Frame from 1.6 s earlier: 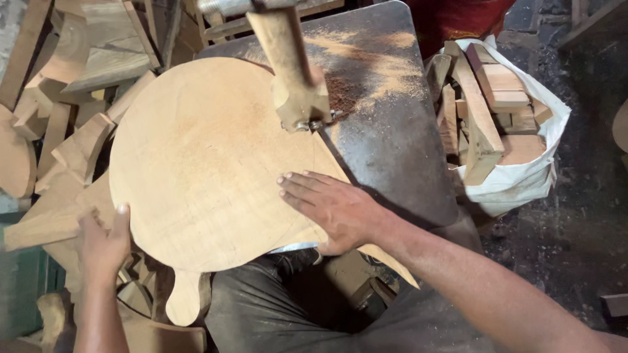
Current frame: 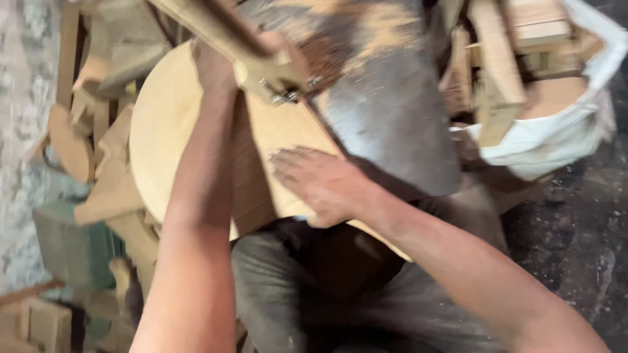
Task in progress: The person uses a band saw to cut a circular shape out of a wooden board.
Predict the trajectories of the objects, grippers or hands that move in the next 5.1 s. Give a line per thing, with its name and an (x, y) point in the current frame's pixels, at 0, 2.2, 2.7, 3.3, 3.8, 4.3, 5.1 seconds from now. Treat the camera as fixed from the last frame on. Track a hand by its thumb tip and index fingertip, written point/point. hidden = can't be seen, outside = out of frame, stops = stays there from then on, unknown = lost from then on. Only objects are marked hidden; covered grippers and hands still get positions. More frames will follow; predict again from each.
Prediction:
right hand: (314, 215)/(278, 173) (346, 220)/(365, 166) (348, 216)/(367, 162) (349, 214)/(364, 160) (357, 211)/(370, 156) (361, 209)/(374, 153) (352, 206)/(368, 152)

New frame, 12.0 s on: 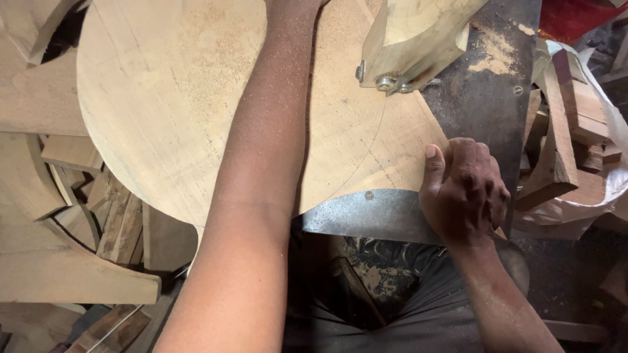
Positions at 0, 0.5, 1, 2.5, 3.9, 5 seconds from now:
round wooden board: (240, 93) (242, 92) (247, 77) (254, 69) (252, 79) (252, 81)
right hand: (433, 146)/(448, 158) (434, 142)/(449, 152) (429, 136)/(450, 136) (439, 95)/(448, 121) (438, 92)/(450, 115) (441, 84)/(454, 109)

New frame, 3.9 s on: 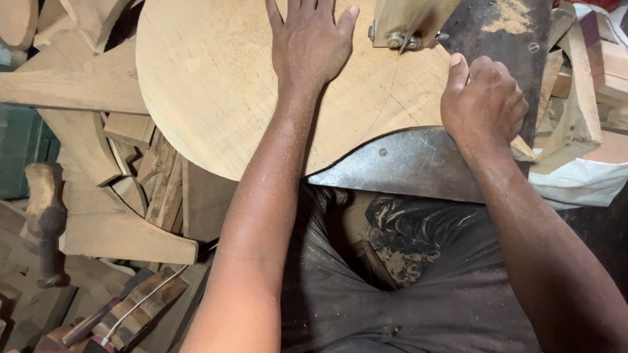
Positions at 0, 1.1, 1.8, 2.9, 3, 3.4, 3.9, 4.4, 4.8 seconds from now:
round wooden board: (277, 59) (276, 61) (276, 63) (276, 69) (275, 69) (273, 74) (272, 73) stops
left hand: (352, 11)/outside (350, 8)/outside (346, 12)/outside (342, 20)/outside (341, 20)/outside (343, 16)/outside (343, 13)/outside stops
right hand: (457, 63)/(469, 86) (460, 55)/(474, 80) (458, 51)/(472, 76) (458, 53)/(475, 79) (458, 54)/(475, 79) (463, 46)/(479, 68) (463, 42)/(478, 62) (465, 39)/(481, 62) (464, 35)/(481, 55)

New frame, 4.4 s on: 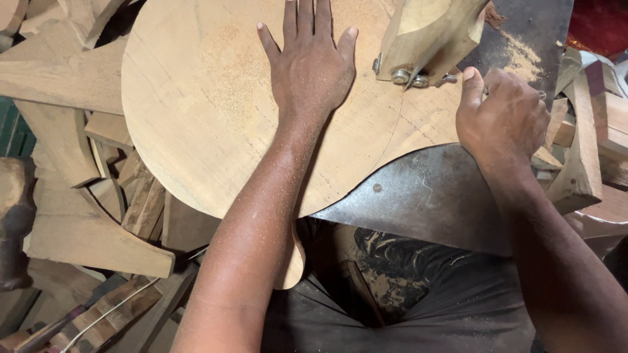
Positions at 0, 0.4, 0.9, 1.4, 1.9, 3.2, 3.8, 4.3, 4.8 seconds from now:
left hand: (348, 33)/outside (347, 32)/outside (343, 32)/outside (344, 31)/outside (345, 25)/outside (340, 199)/(318, 116) (342, 197)/(320, 112) (343, 194)/(321, 111) (345, 192)/(322, 110)
right hand: (470, 75)/(484, 98) (470, 71)/(485, 91) (469, 72)/(484, 97) (473, 71)/(486, 98) (475, 66)/(486, 89) (479, 63)/(485, 85) (482, 64)/(487, 84) (484, 60)/(488, 81) (480, 56)/(488, 80)

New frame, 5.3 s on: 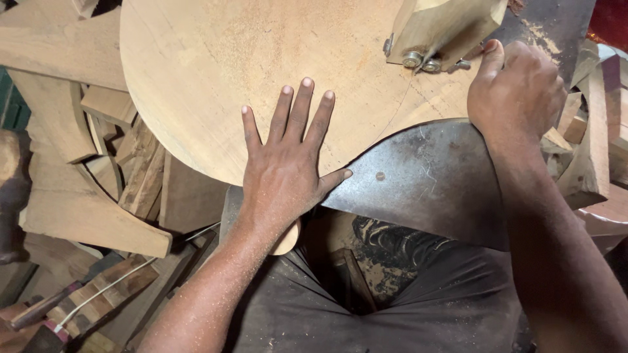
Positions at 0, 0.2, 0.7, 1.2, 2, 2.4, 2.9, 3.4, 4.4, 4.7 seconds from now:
round wooden board: (277, 54) (277, 52) (280, 53) (281, 54) (281, 58) (281, 61) (268, 63) (272, 64) (276, 67) (276, 68)
left hand: (349, 181)/(329, 96) (350, 181)/(328, 96) (354, 178)/(329, 97) (357, 176)/(329, 96) (362, 176)/(329, 97) (367, 176)/(331, 100) (364, 175)/(325, 103) (367, 175)/(326, 104) (372, 173)/(331, 104) (372, 173)/(331, 104)
right hand: (494, 48)/(502, 74) (493, 47)/(502, 72) (493, 47)/(501, 74) (497, 46)/(504, 64) (510, 49)/(510, 63) (521, 53)/(513, 59) (505, 33)/(506, 49) (504, 33)/(504, 47) (489, 23)/(506, 38) (490, 26)/(503, 34)

